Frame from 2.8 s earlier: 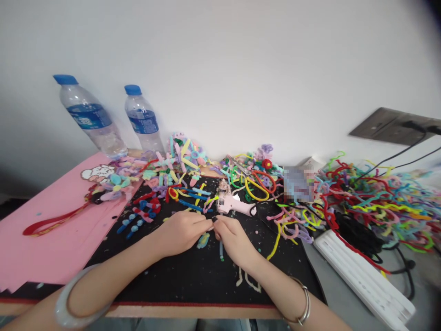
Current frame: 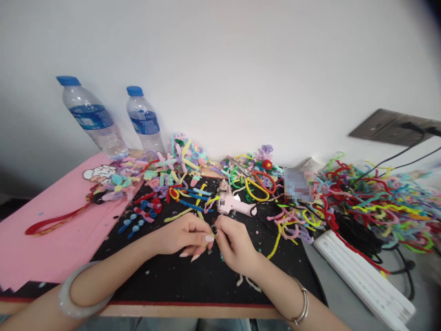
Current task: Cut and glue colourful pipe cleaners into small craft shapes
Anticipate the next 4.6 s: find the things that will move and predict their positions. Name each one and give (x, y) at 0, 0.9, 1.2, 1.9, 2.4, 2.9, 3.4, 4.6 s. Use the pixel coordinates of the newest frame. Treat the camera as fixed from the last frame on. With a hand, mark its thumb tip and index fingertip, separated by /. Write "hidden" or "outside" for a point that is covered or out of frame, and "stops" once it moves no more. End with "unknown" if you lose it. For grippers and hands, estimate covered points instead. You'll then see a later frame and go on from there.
scissors with red and yellow handles: (256, 180) (255, 180) (259, 176) (250, 187) (229, 209) (227, 210) stops
small yellow twisted pipe cleaner piece: (209, 234) (201, 201) (199, 197) (192, 196) (191, 194) (192, 197) (191, 196) (194, 200)
left hand: (214, 238)/(205, 253) (204, 201)/(210, 202) (202, 199)/(201, 209) (195, 192)/(196, 199) (192, 193)/(195, 199) (194, 197)/(195, 208) (193, 195)/(195, 205) (196, 197)/(196, 211)
right hand: (217, 231)/(219, 244) (264, 191)/(259, 179) (269, 187)/(265, 176) (248, 197)/(254, 189) (230, 218)/(236, 212) (228, 220)/(234, 214) (228, 220)/(234, 215) (222, 223)/(231, 214)

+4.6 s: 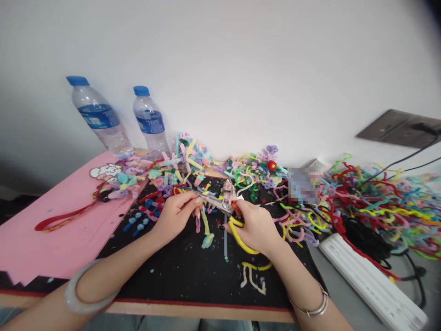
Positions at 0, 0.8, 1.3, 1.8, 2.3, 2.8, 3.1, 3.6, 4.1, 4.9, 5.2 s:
scissors with red and yellow handles: (230, 211) (246, 201) (262, 180) (261, 182) stops
small yellow twisted pipe cleaner piece: (198, 200) (203, 197) (197, 202) (191, 214) (190, 239) stops
pink and purple pipe cleaner piece: (198, 222) (198, 222) (198, 222) (198, 222) (198, 222) (199, 221) (197, 220) (200, 206) (214, 213) (211, 212) (209, 208)
left hand: (201, 197)/(200, 211) (203, 197)/(206, 202) (202, 200)/(200, 200) (197, 201)/(199, 203) (201, 215)/(201, 212) (201, 226)/(199, 215) (202, 225)/(197, 219) (201, 207)/(202, 207) (207, 211)/(216, 205) (209, 210)/(215, 203) (204, 202)/(208, 196)
right hand: (226, 224)/(236, 215) (246, 204)/(254, 209) (270, 190)/(266, 180) (267, 189)/(261, 186) (264, 190)/(258, 186) (215, 214)/(209, 210) (216, 213)/(211, 210) (223, 209)/(214, 207) (227, 212)/(224, 215) (221, 216)/(212, 212) (222, 216)/(211, 213)

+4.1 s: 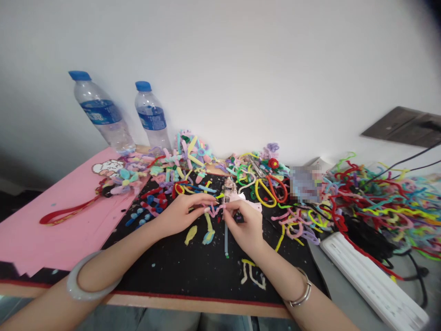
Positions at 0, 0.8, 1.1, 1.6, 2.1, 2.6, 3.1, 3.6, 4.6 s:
pink and purple pipe cleaner piece: (215, 210) (212, 209) (210, 205) (212, 211) (216, 213) (215, 215) (216, 216) (218, 211) (216, 222)
left hand: (208, 208)/(217, 202) (210, 207)/(216, 200) (205, 198)/(209, 192) (211, 206)/(203, 202) (213, 213)/(217, 214) (214, 215)/(214, 221) (216, 214)/(217, 224) (213, 209)/(210, 222) (215, 222)/(207, 235)
right hand: (228, 209)/(225, 212) (222, 212)/(213, 208) (223, 213)/(212, 209) (219, 218)/(221, 223) (226, 210)/(223, 215) (224, 212)/(220, 216) (226, 212)/(219, 216) (229, 211)/(230, 201) (218, 223)/(217, 224)

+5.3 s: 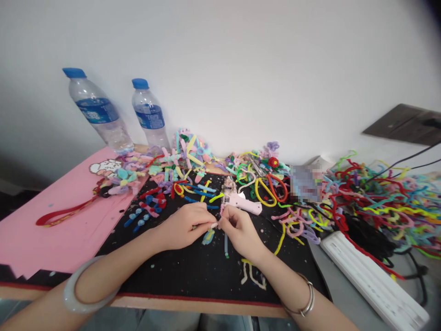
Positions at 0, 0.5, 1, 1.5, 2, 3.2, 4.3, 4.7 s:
pink and purple pipe cleaner piece: (217, 223) (215, 227) (216, 225) (219, 212) (212, 205) (216, 215) (213, 216) (218, 221)
left hand: (215, 222)/(213, 232) (212, 218)/(208, 230) (216, 223)/(209, 235) (216, 213)/(216, 222) (213, 203)/(214, 211) (210, 203)/(214, 210) (215, 210)/(218, 205) (219, 218)/(218, 215)
right hand: (218, 217)/(227, 226) (222, 223)/(214, 218) (219, 224)/(216, 227) (224, 210)/(224, 216) (215, 220)/(212, 216) (224, 212)/(224, 214) (219, 218)/(221, 222) (225, 211)/(228, 222)

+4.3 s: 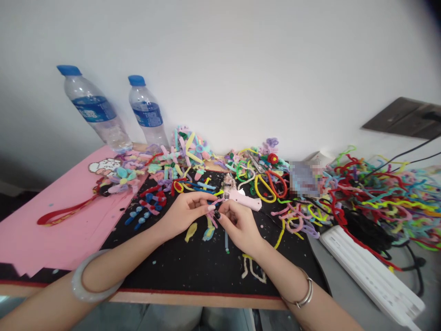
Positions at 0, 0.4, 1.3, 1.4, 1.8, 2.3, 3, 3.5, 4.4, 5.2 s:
left hand: (215, 206)/(218, 202) (219, 214)/(218, 211) (217, 208)/(215, 213) (219, 210)/(213, 217) (211, 202)/(205, 213) (213, 200)/(206, 213) (216, 210)/(209, 220) (214, 202)/(208, 214) (221, 220)/(211, 230) (218, 213)/(214, 223)
right hand: (219, 214)/(221, 219) (225, 207)/(228, 218) (220, 209)/(221, 215) (222, 208)/(223, 213) (222, 208)/(223, 217) (223, 212)/(223, 223) (226, 209)/(227, 220) (218, 209)/(219, 217) (220, 210)/(222, 212) (223, 205)/(225, 212)

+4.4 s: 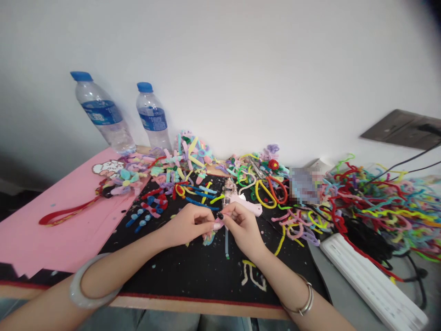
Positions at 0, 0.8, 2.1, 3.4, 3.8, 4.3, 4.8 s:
pink and purple pipe cleaner piece: (218, 222) (218, 216) (216, 222) (220, 222) (214, 240) (221, 218) (215, 236)
left hand: (222, 225)/(212, 235) (219, 217)/(215, 228) (215, 223)/(213, 231) (217, 223)/(215, 233) (223, 230)/(215, 246) (216, 222)/(218, 228) (225, 228)/(215, 245)
right hand: (221, 215)/(223, 217) (224, 210)/(226, 216) (220, 220)/(217, 225) (224, 217)/(231, 228) (225, 226)/(223, 239) (221, 212)/(230, 226) (226, 222)/(227, 235)

